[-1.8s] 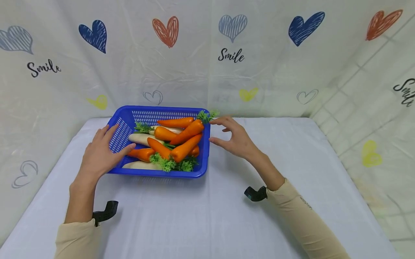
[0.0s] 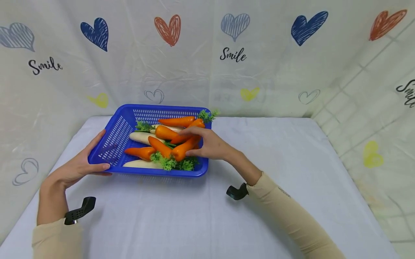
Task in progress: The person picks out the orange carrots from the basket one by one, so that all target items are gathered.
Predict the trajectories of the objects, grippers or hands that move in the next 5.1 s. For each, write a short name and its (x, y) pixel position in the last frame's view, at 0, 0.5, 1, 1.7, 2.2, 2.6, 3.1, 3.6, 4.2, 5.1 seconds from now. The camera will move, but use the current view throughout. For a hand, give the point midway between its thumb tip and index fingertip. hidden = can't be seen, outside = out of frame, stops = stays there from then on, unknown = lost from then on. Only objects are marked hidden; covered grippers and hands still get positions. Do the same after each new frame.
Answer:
orange carrot: (185, 148) (186, 149) (182, 140) (192, 128) (199, 123) (207, 118) (219, 116) (228, 118) (238, 120) (235, 132)
right hand: (187, 145) (186, 151) (184, 138) (195, 117) (203, 112) (215, 104) (228, 100) (239, 103) (247, 105) (242, 118)

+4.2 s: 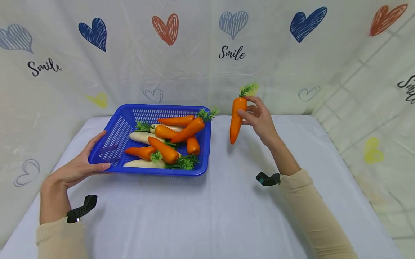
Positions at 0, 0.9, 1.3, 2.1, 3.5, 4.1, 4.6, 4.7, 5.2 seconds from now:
orange carrot: (237, 119) (236, 130) (233, 134) (227, 136) (223, 137) (221, 143) stops
right hand: (246, 104) (242, 117) (239, 121) (234, 126) (235, 129) (232, 125) (225, 122) (223, 122) (220, 123)

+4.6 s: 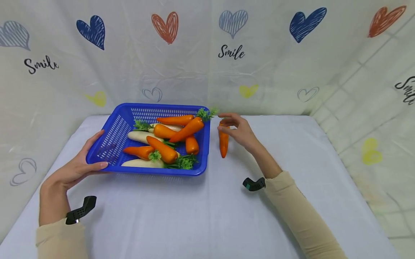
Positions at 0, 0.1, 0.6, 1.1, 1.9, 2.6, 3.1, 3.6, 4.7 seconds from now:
orange carrot: (188, 129) (188, 129) (188, 129) (188, 129) (188, 127) (187, 126) (186, 126) (187, 124) (206, 116)
right hand: (224, 122) (222, 122) (219, 122) (217, 122) (206, 120) (197, 117) (195, 119) (197, 114) (220, 100)

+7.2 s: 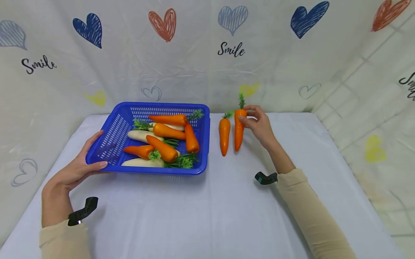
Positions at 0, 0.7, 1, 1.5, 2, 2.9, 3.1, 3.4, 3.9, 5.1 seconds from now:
orange carrot: (239, 129) (244, 133) (243, 135) (241, 136) (238, 136) stops
right hand: (247, 113) (249, 118) (248, 121) (245, 121) (245, 121) (246, 119) (244, 117) (237, 117) (223, 117) (200, 129)

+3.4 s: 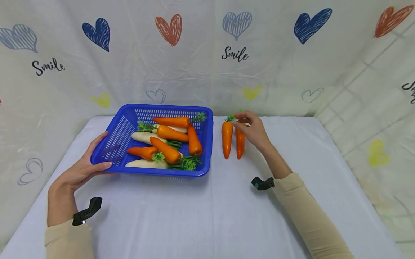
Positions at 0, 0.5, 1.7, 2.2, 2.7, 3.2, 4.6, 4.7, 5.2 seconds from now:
right hand: (240, 120) (226, 120) (203, 131) (194, 134) (187, 138) (180, 143) (169, 160) (169, 160) (172, 152)

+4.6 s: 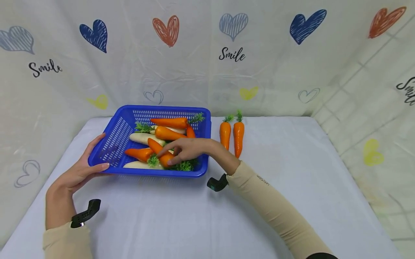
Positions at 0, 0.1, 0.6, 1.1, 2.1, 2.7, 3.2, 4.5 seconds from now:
orange carrot: (162, 152) (162, 152) (162, 144) (164, 138) (185, 127) (200, 125) (212, 119) (242, 117)
right hand: (167, 161) (167, 161) (169, 152) (176, 136) (200, 119) (218, 112) (228, 105) (256, 100)

